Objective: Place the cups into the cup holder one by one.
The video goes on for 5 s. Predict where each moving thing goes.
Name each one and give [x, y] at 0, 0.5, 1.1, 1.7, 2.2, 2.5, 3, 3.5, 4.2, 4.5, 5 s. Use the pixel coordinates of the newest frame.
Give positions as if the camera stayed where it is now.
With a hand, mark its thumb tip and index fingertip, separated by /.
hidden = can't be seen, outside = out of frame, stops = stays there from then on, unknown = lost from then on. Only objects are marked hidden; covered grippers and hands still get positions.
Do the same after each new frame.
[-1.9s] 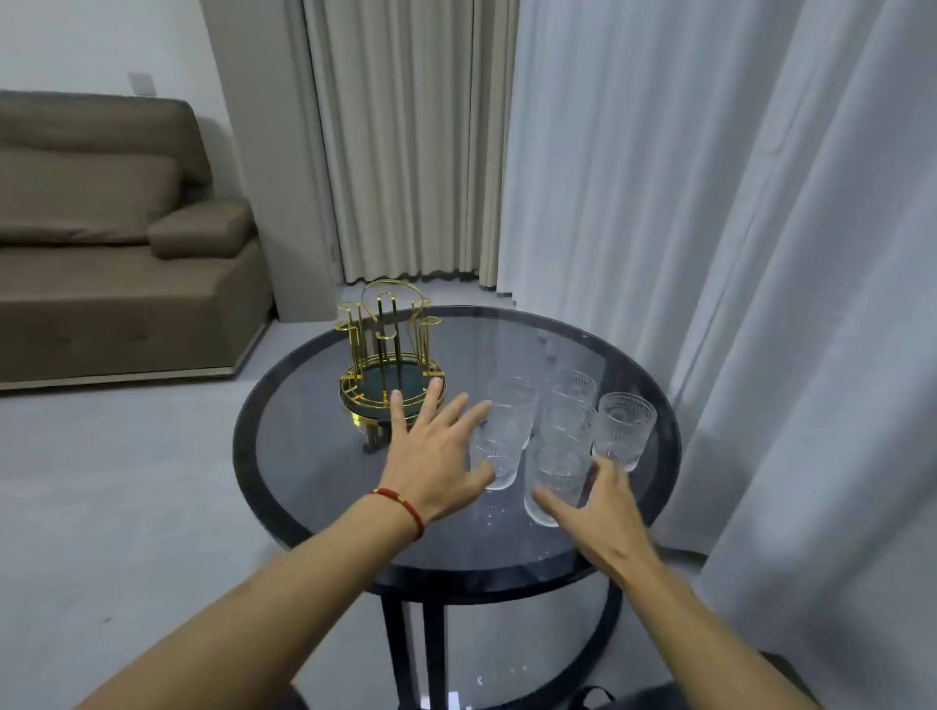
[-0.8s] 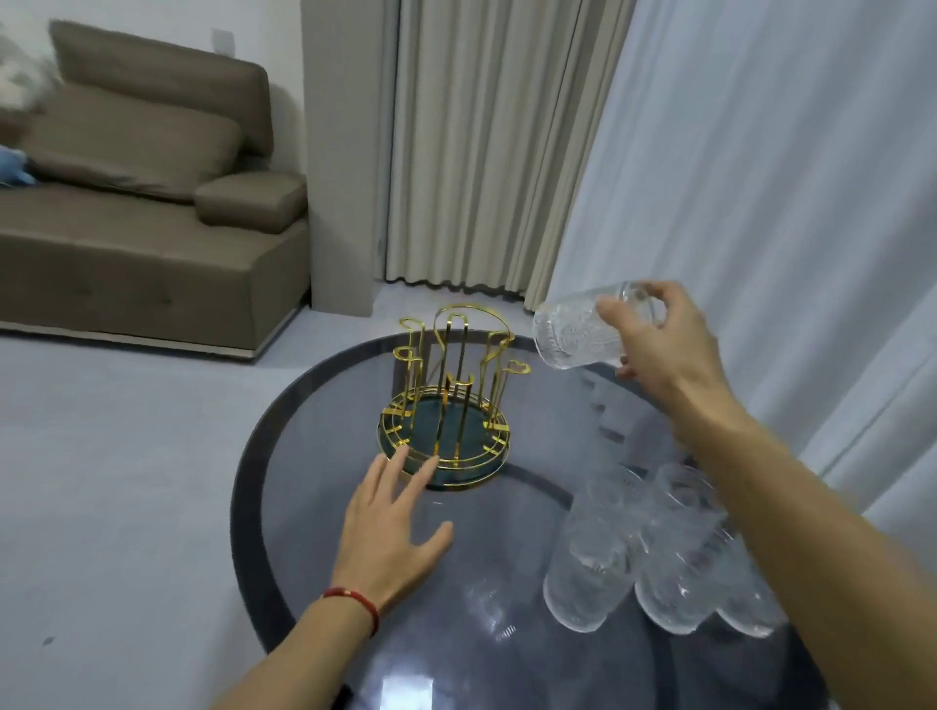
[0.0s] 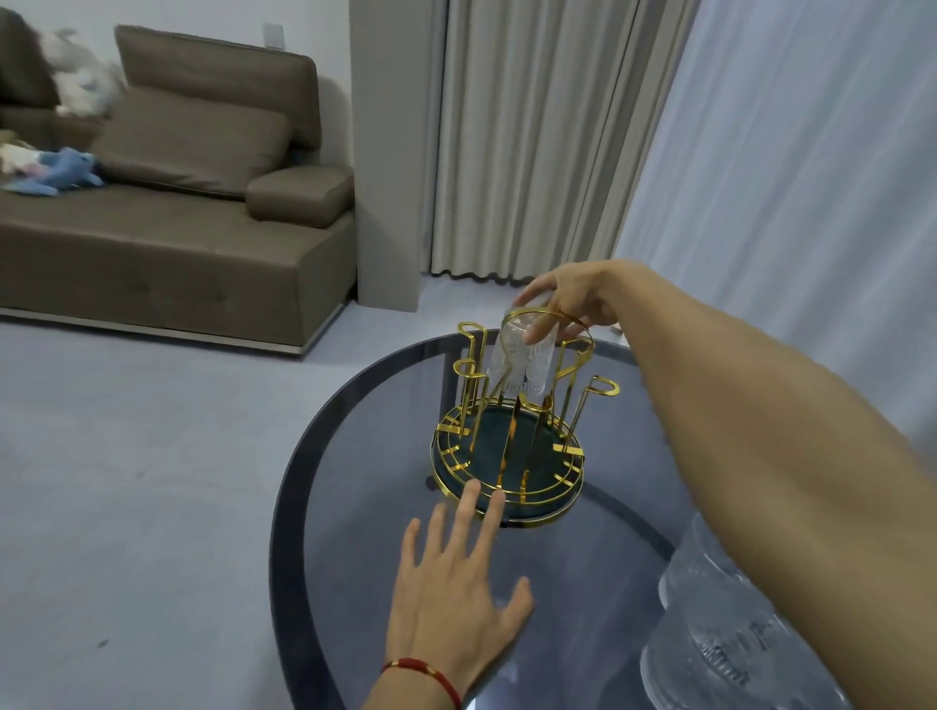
clear ribbed glass cup: [703, 659] [703, 659] [703, 659] [683, 645] [626, 612] [720, 532] [572, 238] [470, 330] [461, 363] stops
left hand: [533, 573]/[500, 481] [528, 573]/[500, 483] [529, 572]/[495, 491] [744, 691]/[666, 584] [603, 575]/[619, 556] [522, 548]/[492, 500] [521, 560]/[496, 481] [521, 558]/[496, 482] [515, 559]/[495, 484] [512, 562]/[492, 485] [599, 639]/[602, 545]
right hand: [527, 344]/[514, 311] [542, 310]/[526, 304] [720, 612]/[750, 591] outside/[725, 594] [707, 633]/[678, 554] [743, 529]/[773, 477] [587, 209]/[625, 185] [457, 312]/[461, 270] [461, 349]/[453, 302] [550, 403]/[544, 368] [693, 589]/[761, 509]

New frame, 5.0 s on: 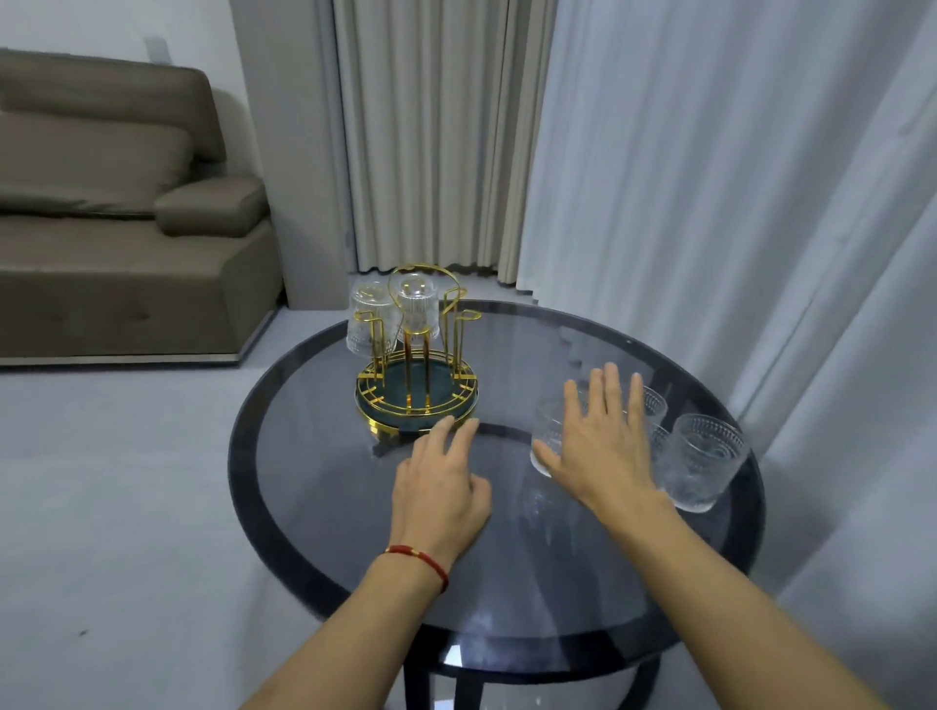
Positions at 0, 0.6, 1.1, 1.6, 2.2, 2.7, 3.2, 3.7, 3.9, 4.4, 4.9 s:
clear ribbed glass cup: [552, 435] [504, 434] [486, 430] [543, 333] [467, 280] [461, 301] [456, 314] stops
clear ribbed glass cup: [619, 478] [619, 478] [619, 478] [619, 478] [619, 478] [619, 478] [619, 478] [619, 478] [619, 478] [619, 478] [577, 463]
left hand: [472, 472]/[470, 414] [526, 448]/[488, 394] [473, 414]/[468, 404] [445, 445]/[427, 400] [447, 445]/[428, 400] [445, 448]/[428, 399] [445, 448]/[429, 399] [451, 450]/[431, 406] [478, 466]/[462, 418] [529, 472]/[510, 423] [577, 462]/[540, 425]
right hand: [534, 433]/[576, 376] [506, 471]/[514, 368] [512, 411]/[506, 398] [548, 322]/[582, 295] [462, 270]/[478, 237] [462, 298]/[463, 262] [455, 317]/[456, 280] [539, 321]/[522, 309] [614, 392]/[599, 377] [605, 465]/[648, 414] [564, 500]/[567, 406]

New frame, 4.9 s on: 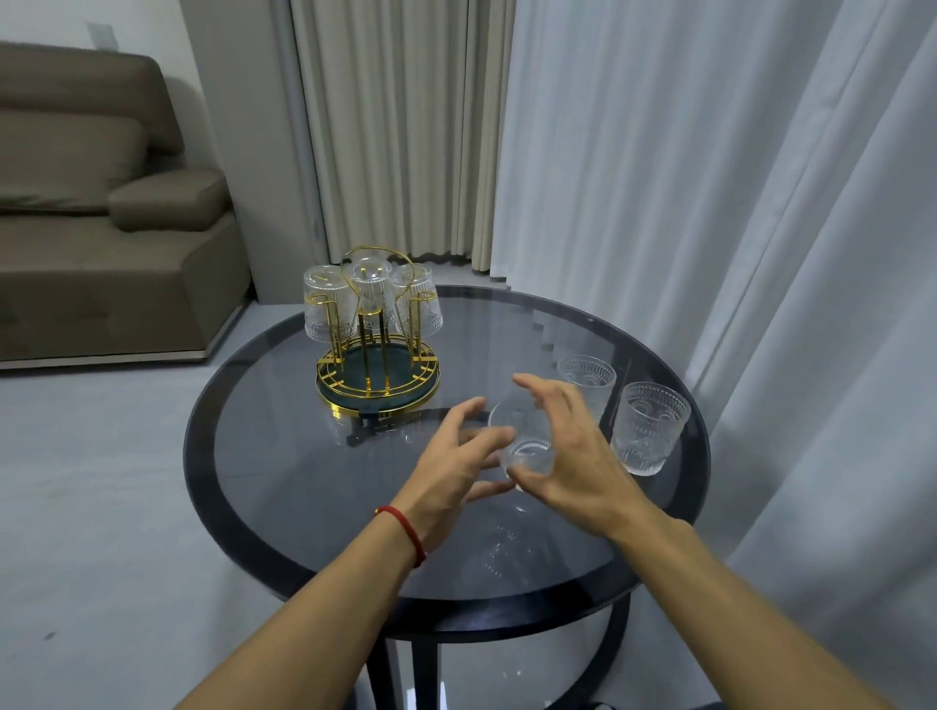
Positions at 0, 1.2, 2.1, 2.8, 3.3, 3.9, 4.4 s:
clear ribbed glass cup: [524, 432] [390, 285] [326, 329] stops
clear ribbed glass cup: [647, 427] [647, 427] [647, 427] [647, 427] [646, 419] [540, 416] [466, 396]
left hand: [519, 429]/[490, 399] [401, 439]/[378, 402] [396, 439]/[376, 403] [411, 444]/[405, 401] [476, 449]/[470, 404] [534, 420]/[494, 383] [421, 383]/[439, 397]
right hand: [512, 468]/[512, 377] [392, 263]/[417, 230] [302, 298]/[338, 275] [462, 376]/[464, 356] [605, 432]/[703, 398] [518, 447]/[553, 371] [483, 380]/[504, 360]

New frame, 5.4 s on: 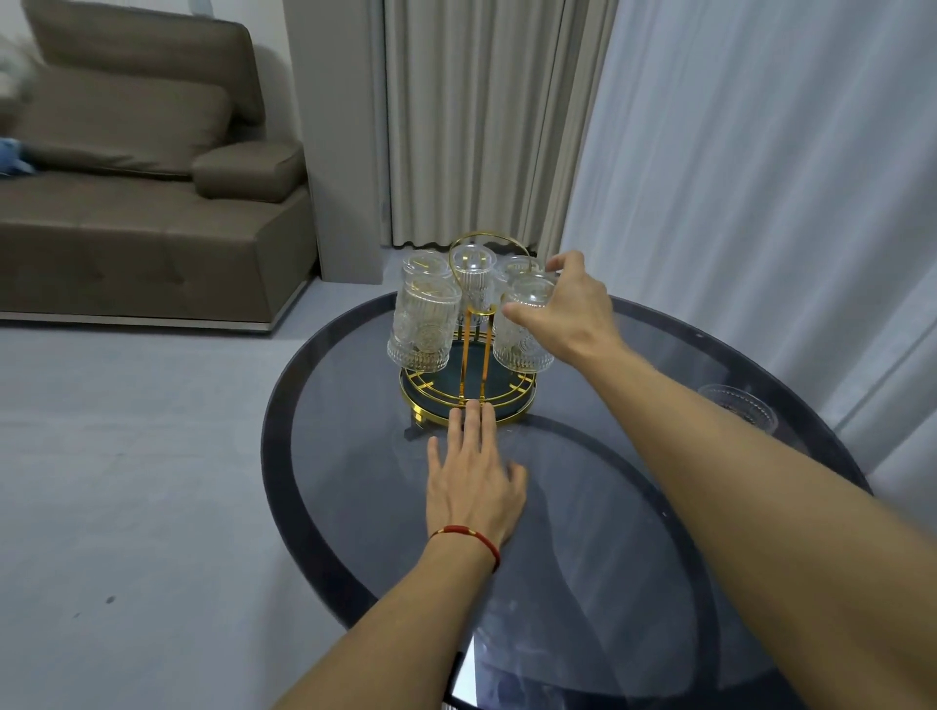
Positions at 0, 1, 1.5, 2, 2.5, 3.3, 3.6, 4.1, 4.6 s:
clear ribbed glass cup: [527, 324] [536, 344] [536, 344] [536, 344] [536, 344] [536, 344] [527, 334] [533, 335] [534, 337]
clear ribbed glass cup: [735, 414] [719, 437] [583, 468] [513, 308] [480, 318] [467, 344] stops
left hand: [510, 452]/[482, 395] [557, 469]/[539, 404] [568, 425]/[551, 422] [447, 391]/[473, 390] [460, 407]/[469, 414] [506, 446]/[483, 389] [494, 438]/[468, 396] stops
right hand: [503, 304]/[549, 264] [688, 432]/[750, 419] [569, 480]/[591, 401] [498, 301]/[539, 245] [452, 307]/[488, 253] [542, 287]/[540, 281] [523, 334]/[551, 284] [519, 321]/[544, 279] [517, 323]/[545, 281]

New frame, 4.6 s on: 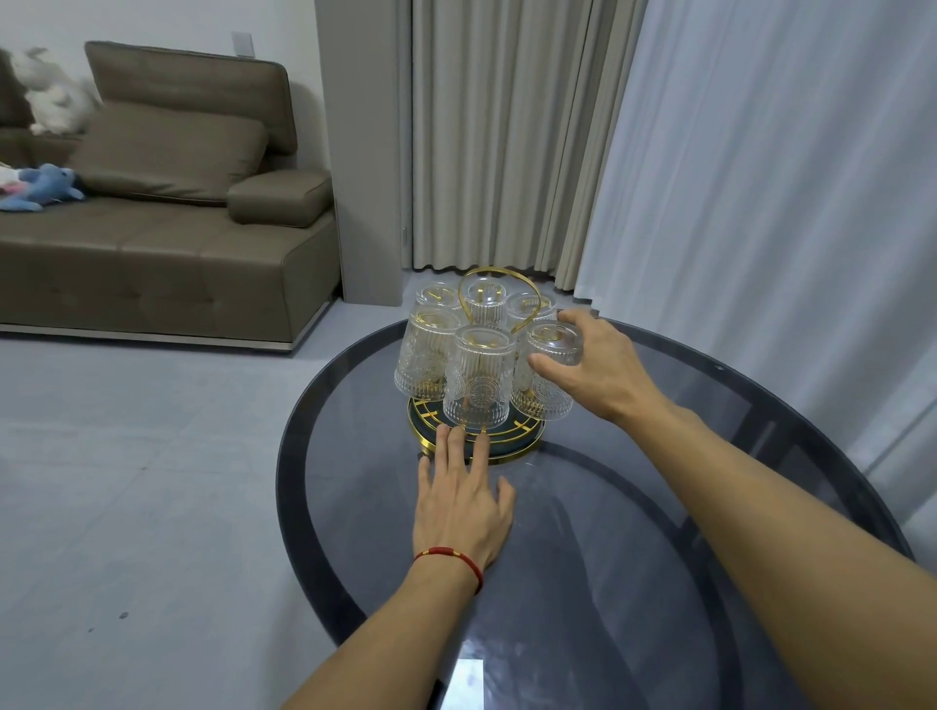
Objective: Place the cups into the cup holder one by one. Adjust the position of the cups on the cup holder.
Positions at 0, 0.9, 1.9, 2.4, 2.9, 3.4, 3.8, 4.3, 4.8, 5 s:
right hand: [530, 356]/[559, 314] [557, 283]/[555, 283] [528, 295]/[556, 307] [541, 287]/[566, 307] [504, 219]/[490, 269] [482, 209]/[492, 257] [474, 202]/[487, 250] [488, 200]/[484, 239] [483, 209]/[489, 242] [480, 210]/[487, 243]

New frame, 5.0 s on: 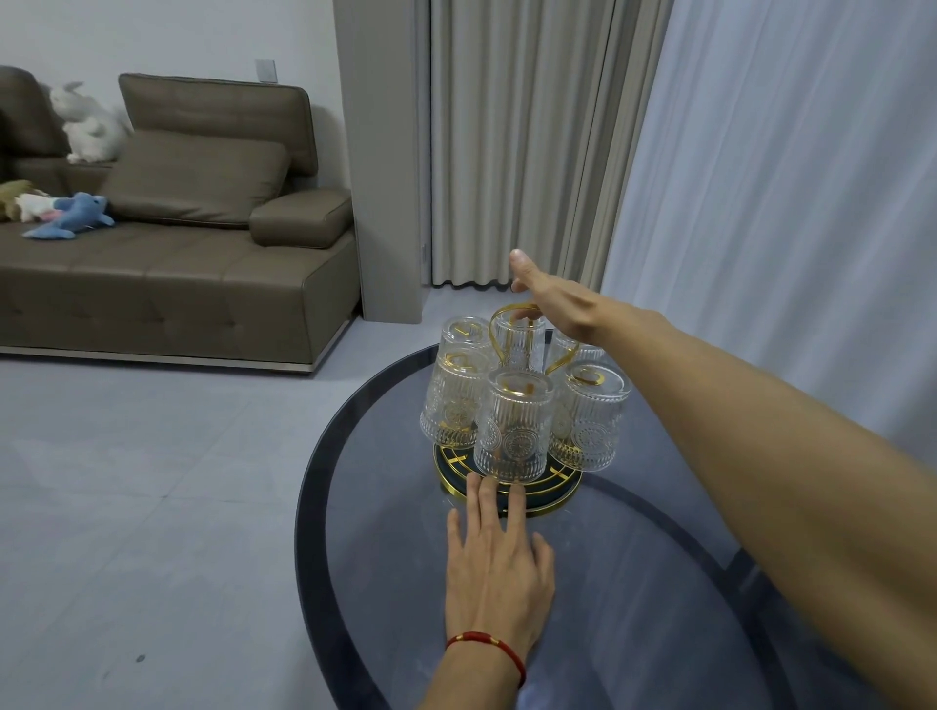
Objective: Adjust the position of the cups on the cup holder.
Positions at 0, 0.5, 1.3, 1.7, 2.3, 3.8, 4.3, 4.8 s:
right hand: [513, 244]/[516, 274] [474, 249]/[482, 306] [468, 249]/[481, 305] [481, 242]/[483, 297] [433, 368]/[481, 337] [488, 416]/[511, 361] [485, 426]/[500, 359] [485, 426]/[494, 356]

